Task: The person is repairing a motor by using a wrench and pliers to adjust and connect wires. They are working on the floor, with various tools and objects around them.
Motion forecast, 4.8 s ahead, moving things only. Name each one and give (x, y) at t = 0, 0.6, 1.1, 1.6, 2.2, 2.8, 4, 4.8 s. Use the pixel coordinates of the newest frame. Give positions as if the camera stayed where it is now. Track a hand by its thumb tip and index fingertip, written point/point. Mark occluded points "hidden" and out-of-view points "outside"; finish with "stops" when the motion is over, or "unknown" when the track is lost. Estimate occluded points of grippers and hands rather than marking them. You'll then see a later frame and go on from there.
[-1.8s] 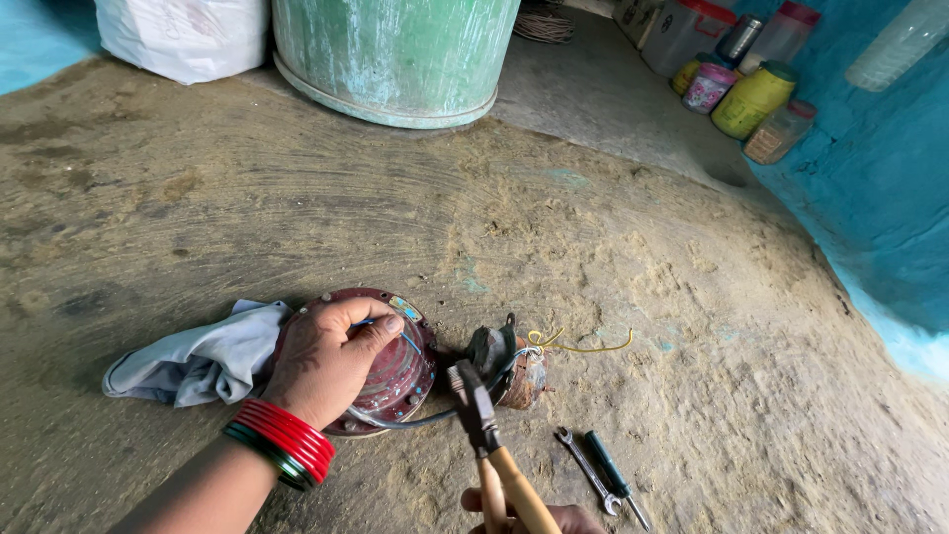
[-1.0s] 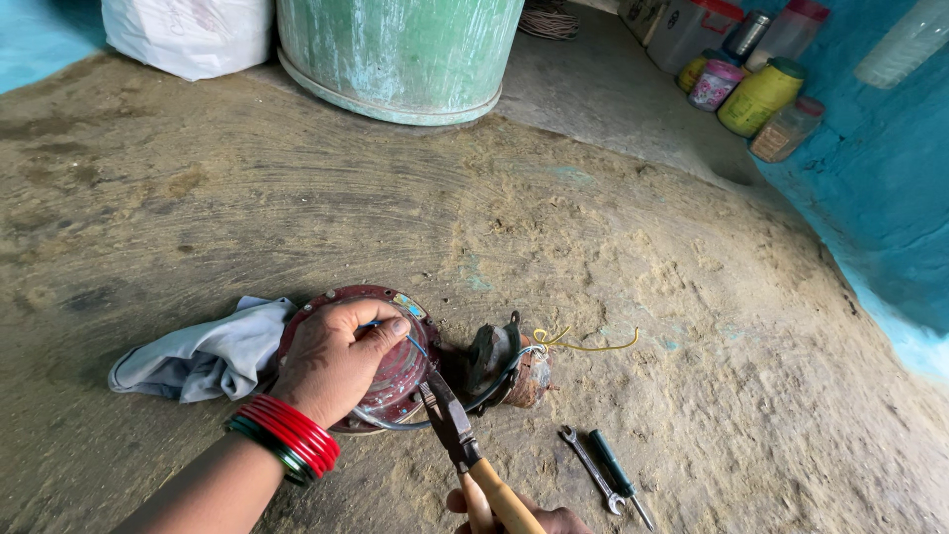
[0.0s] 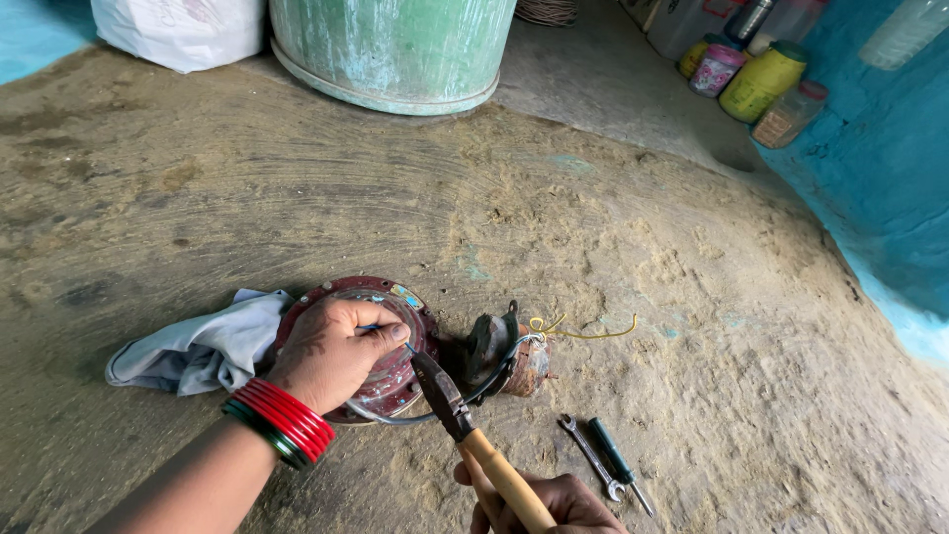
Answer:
pliers with yellow handles: (469, 436) (559, 415) (473, 435) (473, 434) (518, 399) (520, 358) (525, 391) (534, 383)
grey cable with thin wire ends: (383, 420) (375, 413) (383, 416) (388, 420) (384, 416) (463, 381) (472, 416) (414, 440)
left hand: (403, 334)/(400, 334) (382, 307)/(383, 309) (405, 318)/(402, 314) (412, 329)/(408, 326) (397, 304)/(394, 311) (471, 384)/(476, 371) (482, 423)/(490, 404) (442, 364)/(440, 362)
right hand: (524, 525)/(491, 516) (584, 481)/(544, 456) (504, 516)/(481, 491) (501, 514)/(480, 501) (557, 520)/(520, 472) (479, 440)/(485, 421) (497, 421)/(487, 418) (505, 426)/(498, 410)

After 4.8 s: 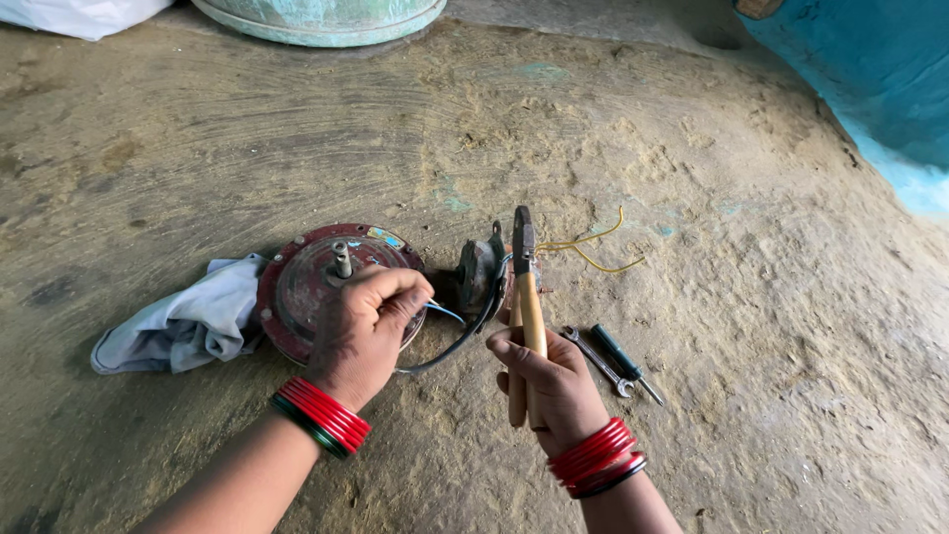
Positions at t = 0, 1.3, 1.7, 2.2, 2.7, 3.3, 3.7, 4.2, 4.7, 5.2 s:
pliers with yellow handles: (525, 297) (468, 351) (467, 353) (468, 348) (462, 333) (464, 329) (457, 337) (467, 322) (461, 337) (490, 327)
grey cable with thin wire ends: (412, 369) (400, 381) (399, 379) (397, 385) (392, 383) (391, 379) (390, 380) (383, 388) (387, 387) (380, 374)
left hand: (427, 292)/(426, 291) (394, 281)/(392, 284) (398, 283)/(401, 285) (395, 286)/(397, 291) (388, 277)/(383, 277) (386, 265)/(377, 263) (382, 263)/(375, 266) (386, 268)/(377, 271) (385, 268)/(383, 277) (355, 241)/(350, 247)
right hand: (502, 342)/(494, 330) (542, 445)/(490, 426) (526, 443)/(482, 417) (530, 419)/(489, 393) (523, 395)/(497, 380) (515, 397)/(490, 369) (512, 407)/(491, 392) (526, 378)/(506, 362) (513, 407)/(488, 385) (521, 421)/(504, 380)

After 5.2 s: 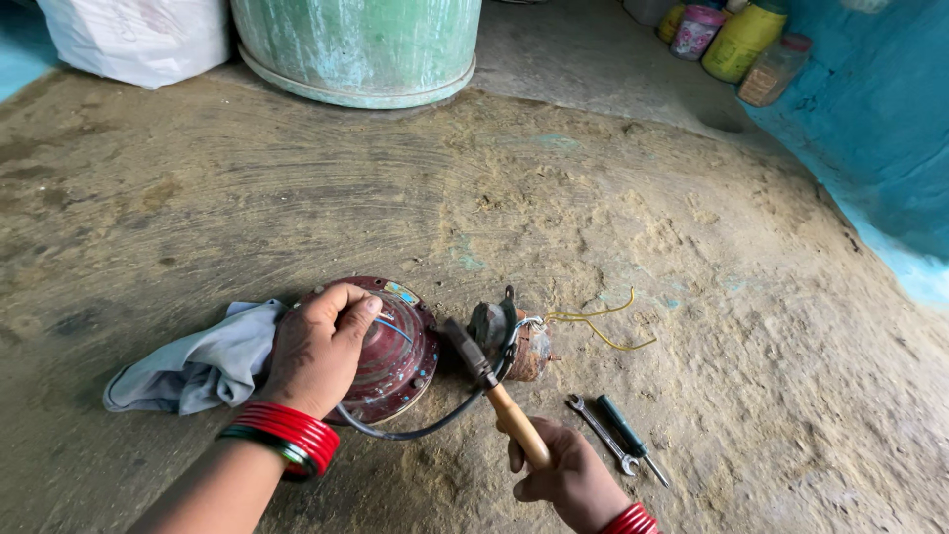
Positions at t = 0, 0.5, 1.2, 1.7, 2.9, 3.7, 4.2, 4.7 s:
pliers with yellow handles: (495, 392) (484, 388) (461, 408) (456, 411) (457, 411) (423, 405) (422, 402) (432, 390)
left hand: (373, 302)/(368, 306) (392, 317)/(387, 317) (392, 320)/(386, 323) (392, 315)/(384, 318) (394, 318)/(391, 320) (374, 308)/(371, 321) (363, 308)/(361, 320) (362, 301)/(358, 311)
right hand: (522, 494)/(507, 448) (527, 511)/(501, 456) (516, 525)/(467, 466) (522, 524)/(463, 463) (516, 507)/(464, 474) (447, 501)/(434, 482) (449, 485)/(439, 458) (469, 466)/(461, 456)

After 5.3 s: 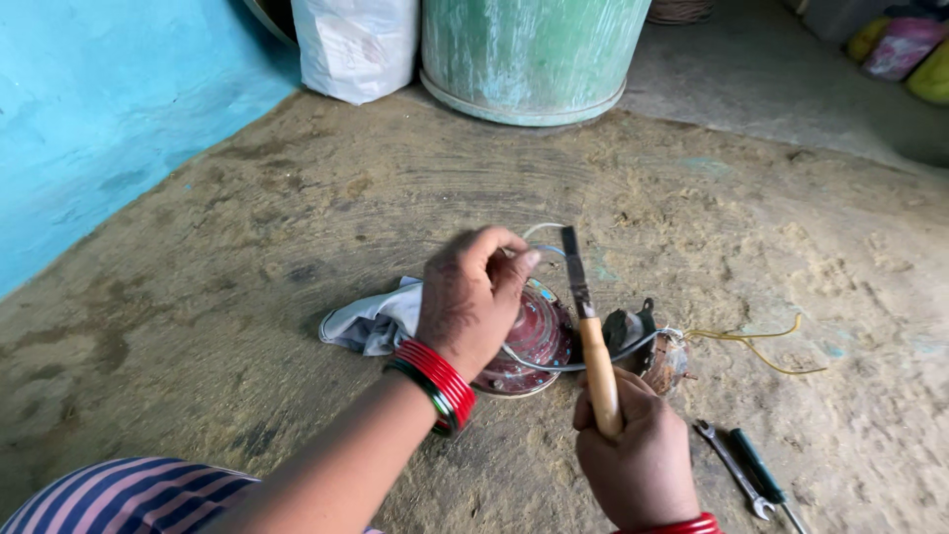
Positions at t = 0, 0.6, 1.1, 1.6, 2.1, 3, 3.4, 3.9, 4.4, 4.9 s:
pliers with yellow handles: (589, 323) (471, 319) (418, 312) (348, 315) (392, 322) (487, 340) (494, 359) (506, 361) (499, 353) (489, 357)
grey cable with thin wire ends: (537, 366) (531, 360) (518, 371) (501, 324) (501, 327) (484, 326) (482, 330) (477, 319) (475, 326) (473, 332)
left hand: (536, 257)/(524, 253) (480, 256)/(493, 234) (475, 224)/(487, 228) (407, 179)/(400, 224) (393, 167)/(409, 220) (465, 210)/(474, 213) (473, 222)/(484, 231) (469, 224)/(475, 243) (481, 237)/(480, 261) (486, 246)/(488, 270)
right hand: (592, 427)/(592, 422) (454, 451)/(451, 429) (380, 444)/(393, 397) (303, 424)/(323, 392) (329, 452)/(344, 418) (441, 381)/(441, 390) (482, 395)/(478, 388) (516, 433)/(499, 400) (514, 432)/(495, 387) (481, 438)/(468, 403)

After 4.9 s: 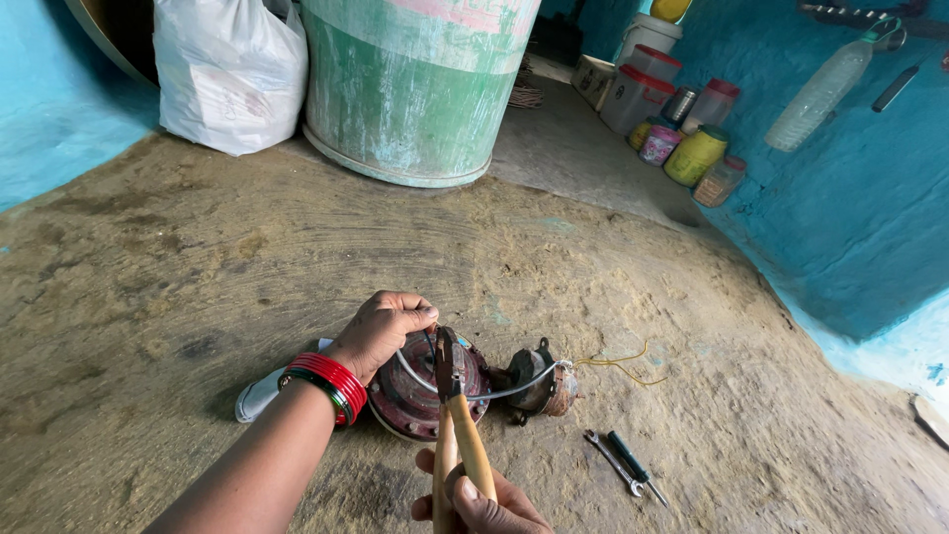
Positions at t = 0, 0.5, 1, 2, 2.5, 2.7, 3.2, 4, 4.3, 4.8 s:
pliers with yellow handles: (454, 406) (456, 407) (425, 416) (455, 412) (457, 414) (452, 411) (442, 408) (447, 400) (445, 402) (453, 393)
left hand: (434, 311)/(435, 331) (435, 315)/(438, 332) (419, 299)/(417, 322) (436, 330)/(424, 338) (440, 332)/(432, 337) (439, 322)/(438, 328) (410, 288)/(412, 298) (434, 313)/(434, 324) stops
right hand: (465, 476)/(435, 451) (454, 483)/(440, 465) (409, 493)/(430, 463) (482, 473)/(446, 444) (467, 471)/(443, 466) (457, 473)/(431, 465) (460, 478)/(426, 453) (485, 464)/(435, 437) (444, 490)/(440, 463) (459, 471)/(452, 464)

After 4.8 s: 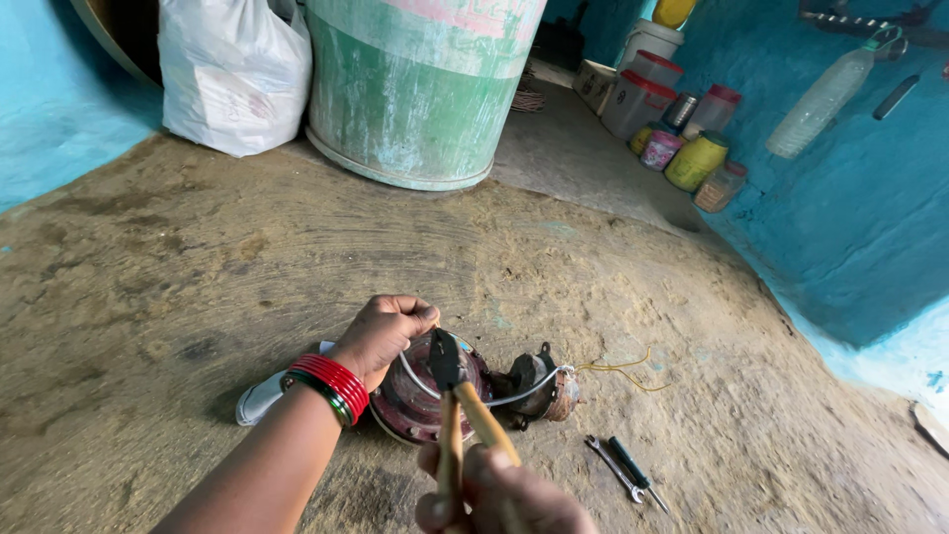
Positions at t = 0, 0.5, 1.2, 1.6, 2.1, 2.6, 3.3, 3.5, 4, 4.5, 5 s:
pliers with yellow handles: (457, 398) (453, 393) (451, 424) (468, 412) (485, 406) (469, 410) stops
grey cable with thin wire ends: (433, 395) (429, 395) (431, 386) (437, 389) (443, 394) (440, 390) (442, 391) (441, 391) (441, 396) (440, 411) (442, 425)
left hand: (437, 313)/(442, 322) (437, 309)/(439, 322) (421, 294)/(422, 310) (438, 302)/(436, 320) (447, 312)/(442, 326) (449, 314)/(445, 329) (457, 322)/(451, 332) (459, 327)/(451, 334) (460, 325)/(451, 338) (454, 321)/(449, 335) (456, 334)/(454, 345)
right hand: (463, 475)/(455, 468) (479, 464)/(456, 436) (431, 490)/(445, 462) (485, 475)/(473, 452) (524, 471)/(497, 443) (505, 473)/(482, 446) (504, 470)/(482, 448) (504, 471)/(483, 449) (474, 485)/(473, 466) (466, 481)/(467, 457) (463, 472)/(445, 460)

